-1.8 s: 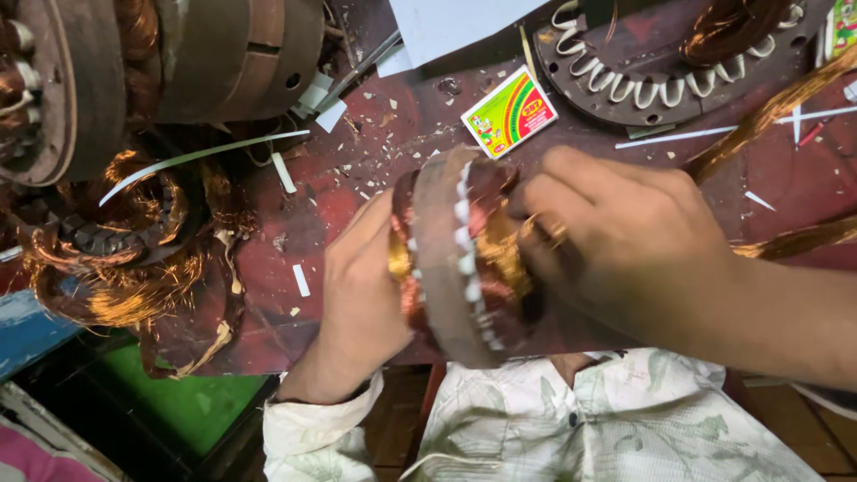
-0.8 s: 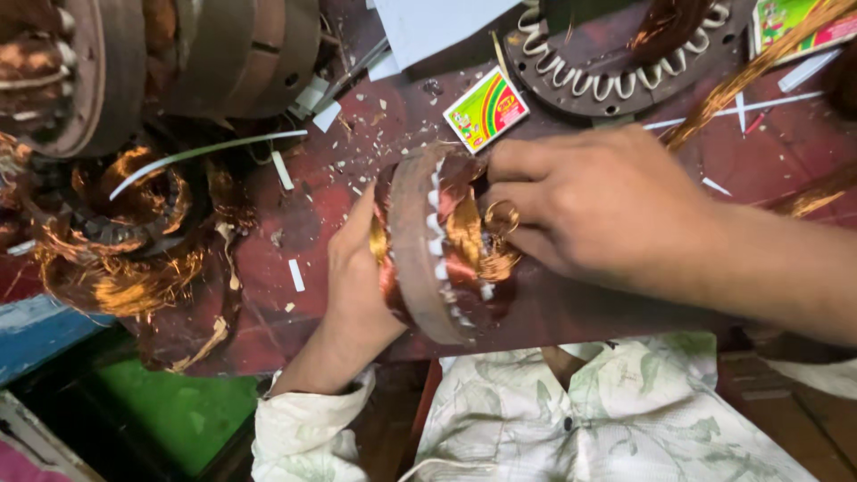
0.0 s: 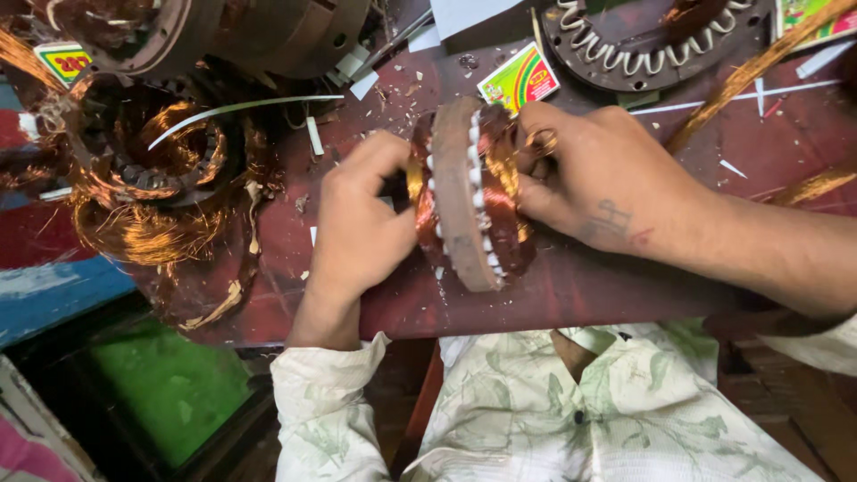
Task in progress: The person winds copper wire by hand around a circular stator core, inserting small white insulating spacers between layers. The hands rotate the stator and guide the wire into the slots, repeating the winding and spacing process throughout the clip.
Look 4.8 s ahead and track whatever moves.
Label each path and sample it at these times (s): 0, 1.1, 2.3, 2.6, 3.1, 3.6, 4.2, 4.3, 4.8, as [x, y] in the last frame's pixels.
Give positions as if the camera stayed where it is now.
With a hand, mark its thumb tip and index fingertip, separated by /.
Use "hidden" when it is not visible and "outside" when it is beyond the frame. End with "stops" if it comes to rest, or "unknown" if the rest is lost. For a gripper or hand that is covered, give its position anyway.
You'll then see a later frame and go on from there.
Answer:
copper-wound stator core with white slot insulation: [467, 194] [453, 240] [494, 249] [496, 215] [467, 219] [468, 220] [470, 221] [473, 220] [552, 228]
left hand: [443, 187]/[423, 160] [476, 222]/[473, 142] [447, 207]/[453, 139] [446, 190]/[452, 115] [461, 190]/[451, 131] [461, 187]/[456, 129] [470, 194]/[468, 127] [449, 194]/[462, 127] [363, 207]/[344, 189]
right hand: [510, 184]/[527, 145] [499, 211]/[518, 193] [526, 212]/[466, 127] [530, 177]/[470, 110] [522, 176]/[473, 106] [527, 180]/[477, 104] [516, 182]/[480, 110] [521, 180]/[484, 109] [528, 183]/[505, 134]

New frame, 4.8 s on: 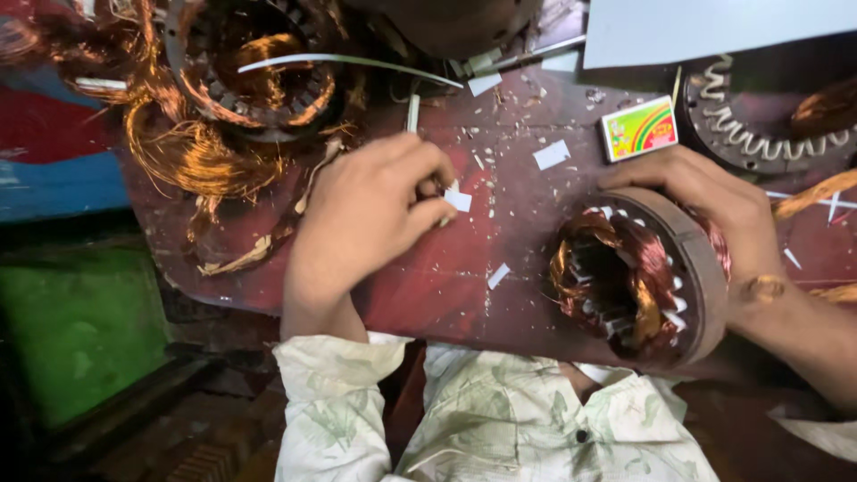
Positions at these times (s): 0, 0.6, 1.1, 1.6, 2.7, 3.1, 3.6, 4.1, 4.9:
copper-wound stator core with white slot insulation: [637, 277] [623, 287] [635, 331] [604, 260] [597, 301] [567, 260] [587, 274] [585, 271] [598, 272]
small white insulating paper spacer: [457, 199] [477, 205] [699, 312] [669, 250] [656, 276] [635, 227] [600, 241] [603, 238] [609, 234]
left hand: [445, 206]/[433, 183] [459, 204]/[457, 191] [650, 306]/[684, 283] [649, 245]/[678, 177] [653, 277]/[662, 252] [598, 193]/[584, 144] [613, 198]/[609, 174] [614, 232]/[626, 210] [607, 230]/[607, 211]
right hand: [624, 230]/[616, 179] [606, 240]/[612, 186] [605, 273]/[603, 192] [679, 266]/[705, 235] [660, 288]/[685, 265] [665, 243]/[672, 226] [612, 250]/[617, 224] [614, 263]/[632, 238] [624, 260]/[625, 222]

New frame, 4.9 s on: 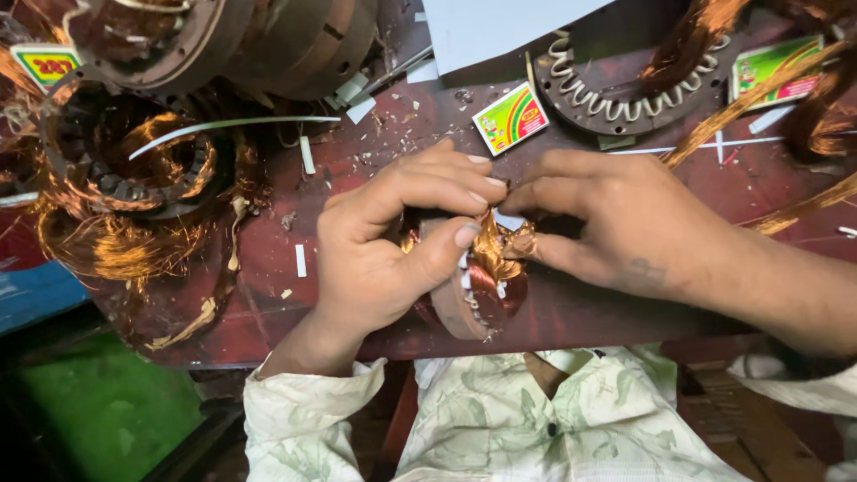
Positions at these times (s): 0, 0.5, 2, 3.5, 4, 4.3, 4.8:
right hand: [529, 242]/[522, 205] [541, 233]/[533, 201] [520, 230]/[528, 208] [515, 234]/[534, 210] [526, 249]/[541, 217] [520, 243]/[532, 215] [510, 213]/[536, 196]

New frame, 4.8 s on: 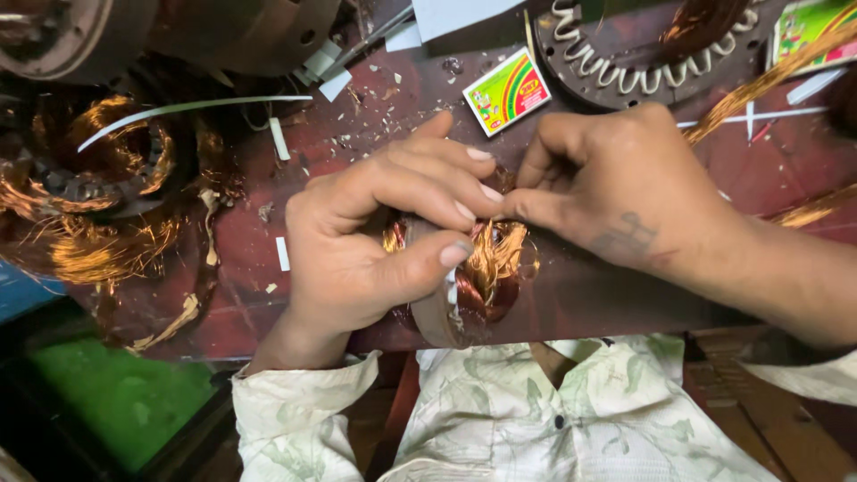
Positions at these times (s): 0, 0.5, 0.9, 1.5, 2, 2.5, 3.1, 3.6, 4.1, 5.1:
copper-wound stator core with white slot insulation: [458, 268] [462, 272] [454, 259] [464, 256] [460, 255] [462, 252] [459, 256] [462, 258] [463, 254] [468, 252]
left hand: [464, 237]/[450, 220] [423, 269]/[446, 235] [441, 239]/[448, 143] [465, 240]/[477, 137] [460, 229]/[473, 137] [468, 230]/[480, 134] [468, 251]/[479, 135] [475, 250]/[481, 136] [473, 235]/[483, 137] [477, 226]/[487, 135]
right hand: [512, 201]/[541, 180] [514, 221]/[537, 197] [509, 222]/[524, 203] [515, 226]/[531, 204] [512, 224]/[529, 201] [510, 217]/[531, 205] [513, 219]/[532, 203] [518, 217]/[532, 195] [516, 216]/[532, 199] [521, 213]/[543, 197]

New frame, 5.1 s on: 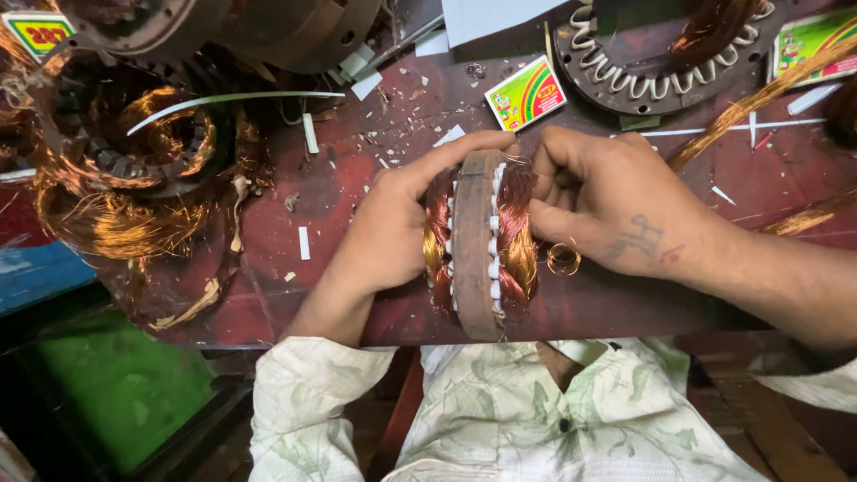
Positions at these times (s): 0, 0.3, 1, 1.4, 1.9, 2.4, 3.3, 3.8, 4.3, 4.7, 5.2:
copper-wound stator core with white slot insulation: [479, 245] [480, 247] [481, 242] [469, 214] [493, 262] [491, 259] [462, 239] [488, 235] [450, 230] [458, 223] [458, 226]
left hand: [490, 220]/[502, 134] [475, 223]/[492, 146] [439, 288]/[440, 284] [449, 269]/[453, 243] [429, 268]/[432, 245] [437, 244]/[417, 215] [444, 210]/[418, 182] [426, 235]/[442, 218] [429, 208]/[420, 177] [424, 291]/[420, 251] [457, 307]/[451, 248]
right hand: [531, 210]/[552, 196] [525, 212]/[545, 189] [567, 180]/[580, 152] [543, 287]/[534, 270] [536, 345]/[557, 331] [547, 350]/[560, 325] [542, 338]/[507, 278] [540, 265]/[524, 235] [512, 257]/[518, 234] [512, 248]/[539, 229] [524, 251]/[530, 226]

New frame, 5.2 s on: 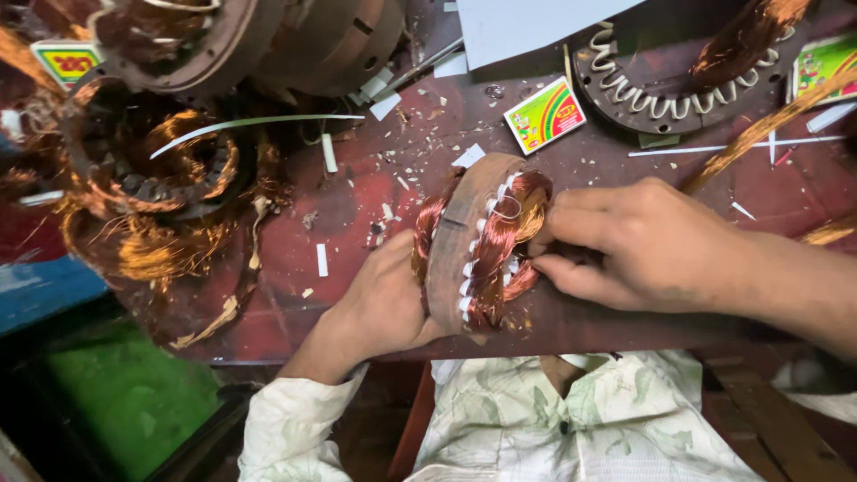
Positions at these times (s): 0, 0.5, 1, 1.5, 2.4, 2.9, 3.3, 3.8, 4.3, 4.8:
copper-wound stator core with white slot insulation: [479, 244] [477, 244] [488, 244] [480, 245] [482, 251] [484, 255] [500, 265] [497, 267] [473, 223] [490, 234]
left hand: [479, 325]/[471, 266] [475, 320]/[468, 257] [468, 318]/[437, 288] [434, 278]/[423, 267] [440, 239]/[423, 231] [453, 265]/[442, 248] [458, 323]/[436, 303] [478, 321]/[449, 292] [484, 294]/[473, 237] [479, 312]/[436, 267]
right hand: [547, 269]/[553, 245] [536, 270]/[563, 249] [536, 257]/[564, 241] [530, 272]/[570, 256] [540, 279]/[568, 259] [544, 271]/[566, 256] [551, 268]/[551, 237] [548, 278]/[569, 253] [542, 272]/[519, 242] [604, 271]/[537, 241]

